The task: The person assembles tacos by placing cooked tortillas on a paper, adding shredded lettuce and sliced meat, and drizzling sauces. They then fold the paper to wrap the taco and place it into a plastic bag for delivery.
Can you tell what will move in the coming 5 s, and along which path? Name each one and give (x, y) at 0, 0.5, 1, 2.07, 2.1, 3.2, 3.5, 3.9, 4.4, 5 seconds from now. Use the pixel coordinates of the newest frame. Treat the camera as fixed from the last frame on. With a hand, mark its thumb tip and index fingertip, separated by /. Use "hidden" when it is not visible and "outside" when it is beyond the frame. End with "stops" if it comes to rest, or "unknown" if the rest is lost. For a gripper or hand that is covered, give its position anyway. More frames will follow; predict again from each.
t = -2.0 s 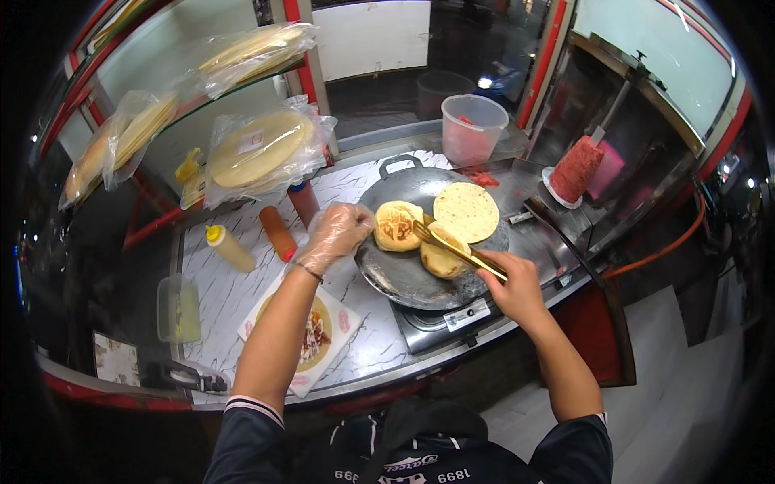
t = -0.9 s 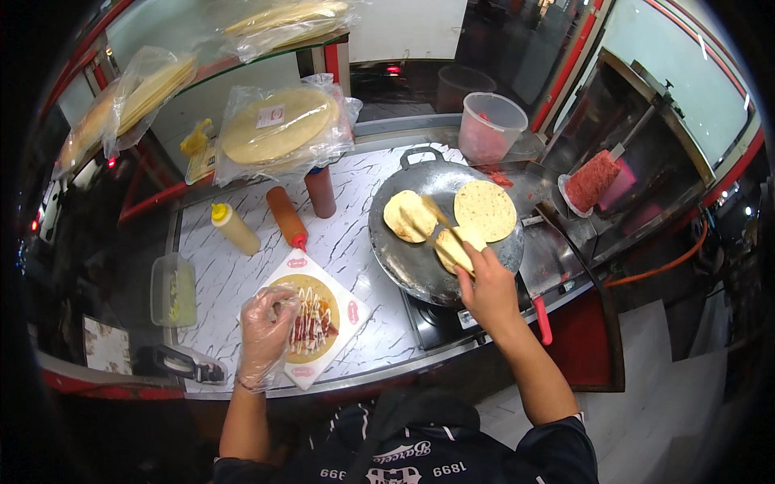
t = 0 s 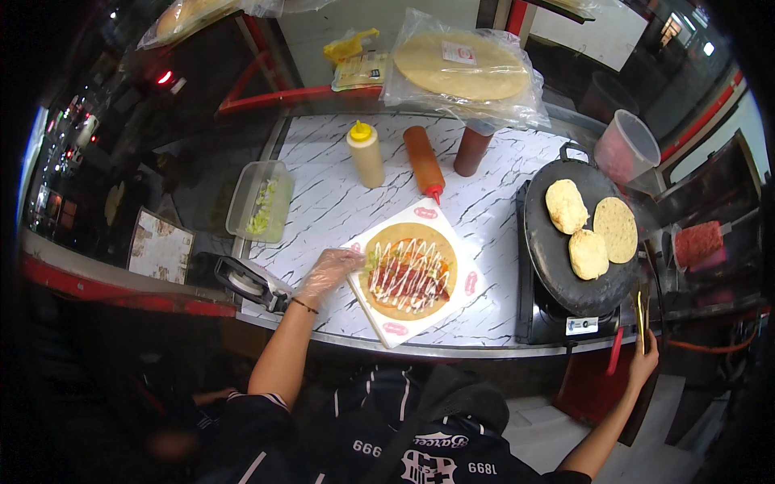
tortilla filled with meat and sauces: (408, 271) (408, 271) (413, 273) (421, 273) (422, 271) (429, 264) (422, 283) (418, 299) (411, 297) hidden
left hand: (362, 262)/(362, 266) (356, 271)/(370, 265) (361, 288)/(378, 266) (376, 279)/(377, 271) (378, 276)/(377, 270) (404, 272)/(411, 263) (400, 291)/(416, 273) (392, 308)/(402, 295) (371, 317)/(391, 300) (402, 267)/(403, 261)
right hand: (641, 337)/(650, 331) (649, 332)/(660, 323) (573, 345)/(587, 325) (494, 311)/(498, 288) (482, 298)/(486, 275) (428, 242)/(437, 236) (409, 351)/(402, 336) (401, 354)/(399, 340) (405, 337)/(407, 332) (435, 278)/(440, 278)

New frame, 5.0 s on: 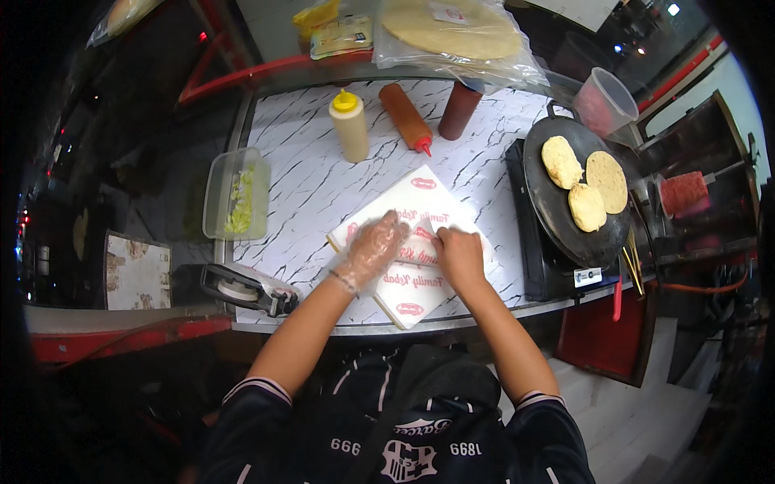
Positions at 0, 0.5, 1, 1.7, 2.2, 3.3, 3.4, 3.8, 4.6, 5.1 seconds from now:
printed wrapping paper: (418, 242) (421, 236) (426, 229) (416, 230) (418, 200) (438, 200) (431, 208) (316, 250) (206, 309) (294, 297)
left hand: (399, 241)/(399, 235) (398, 254)/(399, 237) (398, 217)/(389, 208) (378, 231)/(381, 215) (383, 197)/(381, 191) (412, 222)/(413, 194) (413, 244)/(412, 212) (360, 284)/(356, 263) (274, 316)/(273, 305) (301, 290)/(338, 290)
right hand: (434, 248)/(439, 248) (432, 231)/(437, 221) (419, 244)/(419, 226) (413, 244)/(394, 218) (422, 213)/(420, 198) (448, 284)/(451, 259) (441, 275)/(451, 250) (343, 270)/(357, 243) (306, 297)/(313, 292) (328, 291)/(341, 274)

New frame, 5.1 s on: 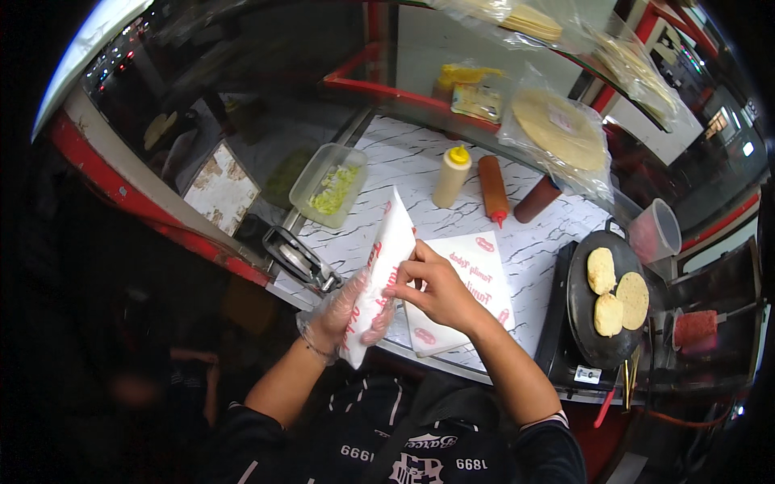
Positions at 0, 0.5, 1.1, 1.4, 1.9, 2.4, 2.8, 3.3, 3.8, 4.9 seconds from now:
printed wrapping paper: (380, 276) (469, 287) (454, 291) (456, 282) (459, 275) (457, 281) stops
left hand: (369, 280)/(395, 295) (462, 293)/(475, 256) (435, 320)/(428, 322) (427, 308)/(418, 307) (450, 350)/(450, 313) stops
right hand: (388, 292)/(403, 284) (469, 291)/(477, 261) (455, 328)/(455, 336) (454, 313)/(463, 304) (431, 292)/(436, 277) (322, 295)/(323, 293) (358, 295)/(360, 293) (443, 302)/(450, 299) (443, 306)/(448, 312) (448, 317)/(467, 324)

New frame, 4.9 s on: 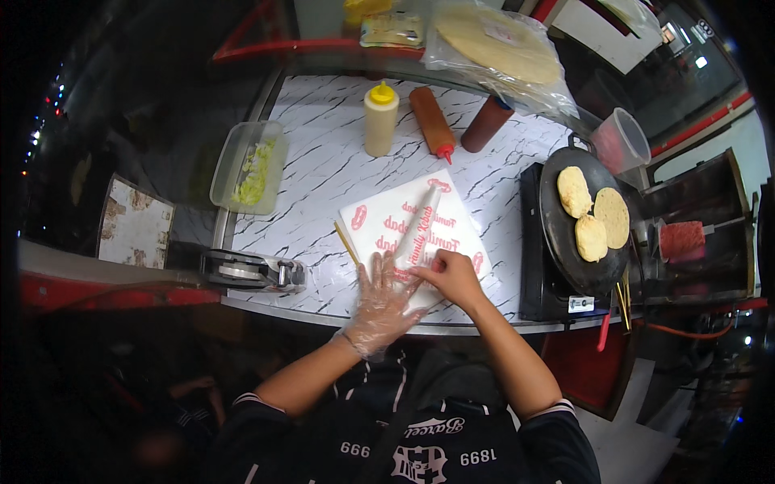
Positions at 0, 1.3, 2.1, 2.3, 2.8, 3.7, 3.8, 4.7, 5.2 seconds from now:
gold metal tongs: (624, 300) (659, 239) (622, 296) (615, 267) (604, 245) (624, 275) (625, 281) (567, 279) (642, 272)
toasted bun half: (591, 237) (591, 237) (591, 237) (588, 235) (612, 236) (600, 238) stops
small tortilla: (612, 218) (628, 202) (424, 259) stops
printed wrapping paper: (418, 234) (322, 195) stops
pinch of shredded lettuce: hidden hidden hidden hidden hidden hidden hidden (375, 206) (417, 257)
left hand: (423, 311)/(417, 270) (378, 226)/(377, 204) (464, 195)/(467, 175) (556, 201)/(555, 181) (529, 205)/(537, 186) (316, 192)/(311, 173) (252, 174)/(252, 160) (368, 216)/(369, 205) (389, 259)/(394, 235)
right hand: (416, 274)/(439, 276) (664, 277)/(669, 260) (634, 322)/(624, 331) (626, 289)/(619, 301) (610, 281)/(628, 254) (621, 313)/(630, 298) (620, 319)/(629, 304) (574, 330)/(591, 303) (637, 303)/(641, 295)

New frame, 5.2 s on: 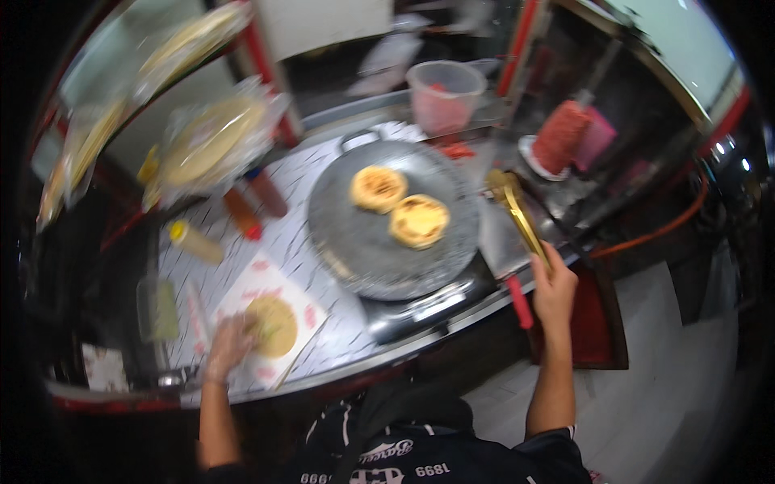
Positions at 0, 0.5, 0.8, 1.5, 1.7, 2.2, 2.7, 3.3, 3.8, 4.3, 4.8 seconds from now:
gold metal tongs: (518, 218) (474, 153) (501, 152) (363, 248) (291, 330) (294, 339) (412, 275) (459, 218) (263, 133) (230, 178) (422, 342)
toasted bun half: (378, 189) (378, 189) (378, 189) (378, 189) (378, 189) (378, 189) (378, 189) (387, 193) (287, 154) (193, 123) (193, 123)
toasted bun half: (419, 221) (419, 221) (419, 221) (419, 221) (419, 221) (419, 221) (419, 221) (424, 224) (320, 175) (215, 131) (215, 131)
bunch of red meat strips: hidden (451, 154) (466, 150) (314, 238) (265, 329) (276, 327) stops
left hand: (255, 336)/(252, 317) (237, 333)/(232, 325) (224, 338)/(217, 331) (240, 336)/(238, 326) (257, 333)/(259, 324) (269, 360)/(263, 348) (256, 334)/(255, 326) (363, 191)/(364, 189) (248, 304)/(248, 290) (218, 368)/(216, 357) (249, 370)/(250, 360)
right hand: (535, 257)/(540, 243) (482, 185)/(485, 182) (499, 177)/(503, 177) (443, 268)/(439, 245) (346, 340)/(342, 324) (354, 359)/(348, 336) (471, 313)/(473, 285) (493, 231)/(492, 246) (361, 160)/(345, 135) (346, 201)/(312, 154) (443, 329)/(459, 320)

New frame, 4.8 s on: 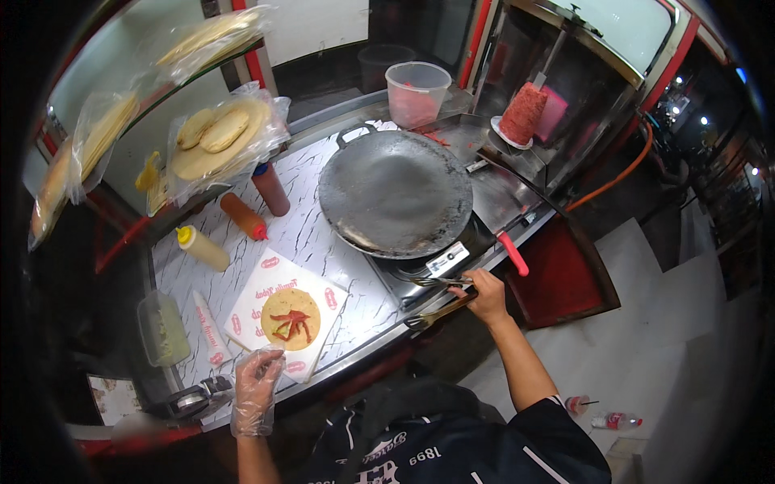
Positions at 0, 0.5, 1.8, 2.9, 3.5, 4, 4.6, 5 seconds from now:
gold metal tongs: (441, 300) (504, 232) (537, 159) (511, 202) stops
dark red sauce bottle with blue cap: (270, 189) (270, 189) (270, 189) (270, 189) (270, 189) (270, 189) (288, 237) (259, 281)
left hand: (281, 366)/(280, 356) (319, 386)/(314, 379) (339, 386)/(330, 378) (345, 387)/(330, 372) (327, 422)/(330, 418) (319, 460)/(316, 457) (300, 459)/(299, 456) (288, 439)/(287, 440)
right hand: (453, 289)/(465, 278) (491, 268)/(499, 255) (540, 178)/(542, 177) (571, 166)/(581, 156) (645, 138)/(647, 117) (286, 232)/(300, 193) (309, 245)/(332, 198) (254, 289)/(257, 264)

